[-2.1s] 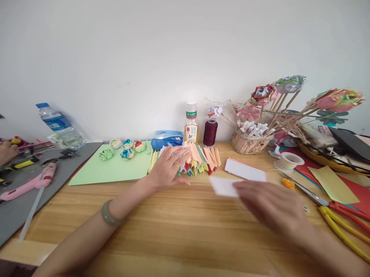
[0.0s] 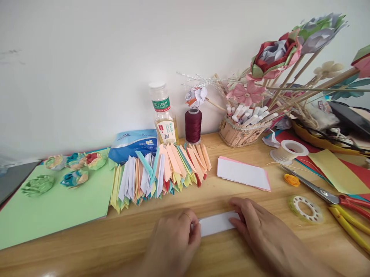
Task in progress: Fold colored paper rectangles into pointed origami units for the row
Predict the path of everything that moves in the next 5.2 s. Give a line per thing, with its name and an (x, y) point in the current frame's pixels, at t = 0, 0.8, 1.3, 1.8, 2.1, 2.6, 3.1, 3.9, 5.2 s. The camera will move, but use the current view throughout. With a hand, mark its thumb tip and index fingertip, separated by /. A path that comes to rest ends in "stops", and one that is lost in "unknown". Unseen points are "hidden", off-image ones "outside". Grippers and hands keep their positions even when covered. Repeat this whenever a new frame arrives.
white paper rectangle: (217, 223) (213, 224) (207, 228) (209, 224) (210, 227) (208, 202) (209, 206) (213, 210) (210, 217)
left hand: (193, 224)/(195, 233) (191, 221)/(198, 214) (204, 233)/(202, 220) (203, 225)/(210, 247) (206, 225)/(212, 249) (191, 211)/(186, 209) (182, 212)/(185, 202) (183, 211)/(178, 205) (179, 223)/(183, 231)
right hand: (236, 215)/(228, 207) (236, 213)/(234, 220) (234, 218)/(236, 230) (210, 219)/(208, 220) (218, 222)/(216, 220) (234, 198)/(231, 197) (238, 201)/(232, 198) (244, 206)/(238, 203) (245, 217)/(236, 218)

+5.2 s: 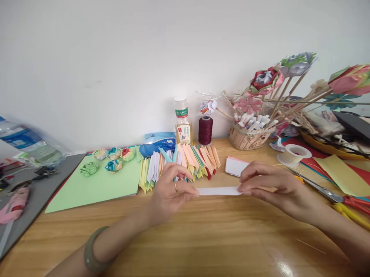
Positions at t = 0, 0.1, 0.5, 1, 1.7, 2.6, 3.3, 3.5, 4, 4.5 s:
white paper rectangle: (219, 191) (219, 202) (225, 212) (225, 212) (227, 211) (223, 211) (223, 211) (230, 218) (223, 211) (220, 214)
left hand: (196, 191)/(199, 196) (199, 201)/(205, 212) (209, 219)/(217, 229) (204, 221)/(213, 221) (199, 230)/(216, 218) (204, 221)/(213, 209) (194, 229)/(203, 216) (191, 225)/(198, 221) (226, 220)/(222, 196) (212, 216)/(220, 200)
right hand: (245, 193)/(239, 196) (247, 199)/(236, 203) (248, 210)/(239, 212) (251, 212)/(239, 214) outside/(208, 220) (245, 241)/(230, 213) (248, 242)/(236, 214) (265, 237)/(242, 221) (233, 216)/(219, 206) (234, 222)/(218, 211)

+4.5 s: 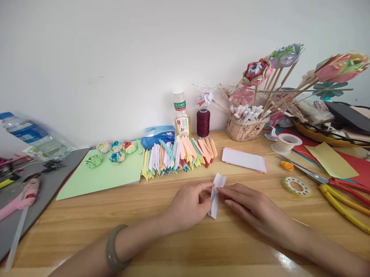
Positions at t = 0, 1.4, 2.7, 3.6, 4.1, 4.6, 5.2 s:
white paper rectangle: (216, 195) (214, 187) (215, 186) (216, 186) (215, 194) (230, 214) (231, 215)
left hand: (209, 198)/(216, 184) (201, 194)/(208, 180) (202, 215)/(210, 205) (199, 217)/(208, 202) (200, 203)/(202, 199) (204, 207)/(207, 205) (203, 201)/(211, 198)
right hand: (228, 200)/(214, 193) (218, 197)/(213, 201) (213, 193)/(215, 202) (214, 197)/(209, 200) (219, 220)/(209, 212) (219, 189)/(222, 191) (223, 195)/(216, 194)

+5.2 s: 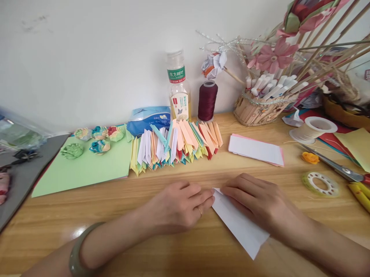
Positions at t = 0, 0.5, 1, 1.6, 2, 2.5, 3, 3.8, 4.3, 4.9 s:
white paper rectangle: (241, 223) (237, 223) (236, 223) (241, 224) (239, 223) (226, 187) (224, 185) (225, 183) (227, 196) (242, 217)
left hand: (206, 205)/(214, 198) (208, 206)/(218, 196) (209, 205)/(216, 196) (208, 205)/(215, 198) (205, 204)/(215, 198) (213, 213)/(216, 210) (216, 213)/(218, 208) (217, 211)/(219, 206) (213, 210)/(219, 199) (211, 207)/(220, 202)
right hand: (231, 196)/(221, 194) (235, 201)/(224, 199) (236, 204)/(227, 203) (244, 204)/(234, 203) (258, 211)/(252, 225) (237, 202)/(230, 204) (233, 195)/(235, 204) (231, 198)/(229, 204) (236, 217)/(223, 214) (231, 189)/(231, 194)

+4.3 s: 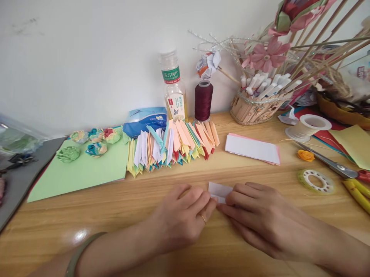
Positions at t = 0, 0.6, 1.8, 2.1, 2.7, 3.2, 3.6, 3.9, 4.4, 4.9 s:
white paper rectangle: (224, 195) (239, 216) (239, 217) (239, 217) (232, 199) (212, 183) (213, 186) stops
left hand: (210, 210)/(216, 199) (208, 207)/(217, 202) (208, 204)/(219, 197) (209, 205)/(219, 197) (204, 201)/(210, 196) (207, 198)/(202, 197) (202, 194)/(203, 200) (199, 195)/(204, 201) (199, 192)/(200, 199) (196, 193)/(199, 197)
right hand: (233, 216)/(220, 214) (228, 188)/(229, 193) (238, 200)/(227, 200) (236, 200)/(228, 200) (255, 179)/(251, 187) (235, 189)/(224, 183) (233, 193)/(228, 192) (232, 193)/(230, 200) (225, 187)/(229, 195) (224, 184)/(228, 192)

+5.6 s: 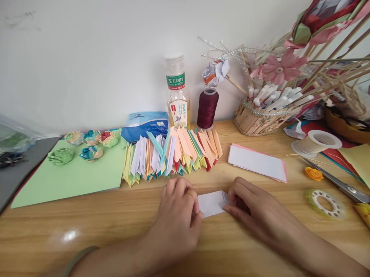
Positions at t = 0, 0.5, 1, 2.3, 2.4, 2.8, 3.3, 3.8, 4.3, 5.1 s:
white paper rectangle: (212, 203) (215, 203) (213, 206) (216, 210) (216, 211) (215, 209) (214, 206) stops
left hand: (195, 209)/(196, 213) (207, 215)/(214, 215) (195, 217)/(199, 216) (202, 213)/(204, 213) (204, 215)/(203, 214) (203, 216)/(202, 217) (200, 208)/(200, 215) (196, 206)/(197, 211) (197, 214)/(215, 208) (204, 238)/(215, 213)
right hand: (228, 201)/(233, 206) (240, 217)/(221, 213) (254, 216)/(234, 215) (238, 212)/(230, 211) (238, 212)/(231, 212) (237, 211)/(231, 215) (234, 206)/(232, 216) (233, 203)/(234, 213) (237, 213)/(222, 210) (233, 237)/(212, 199)

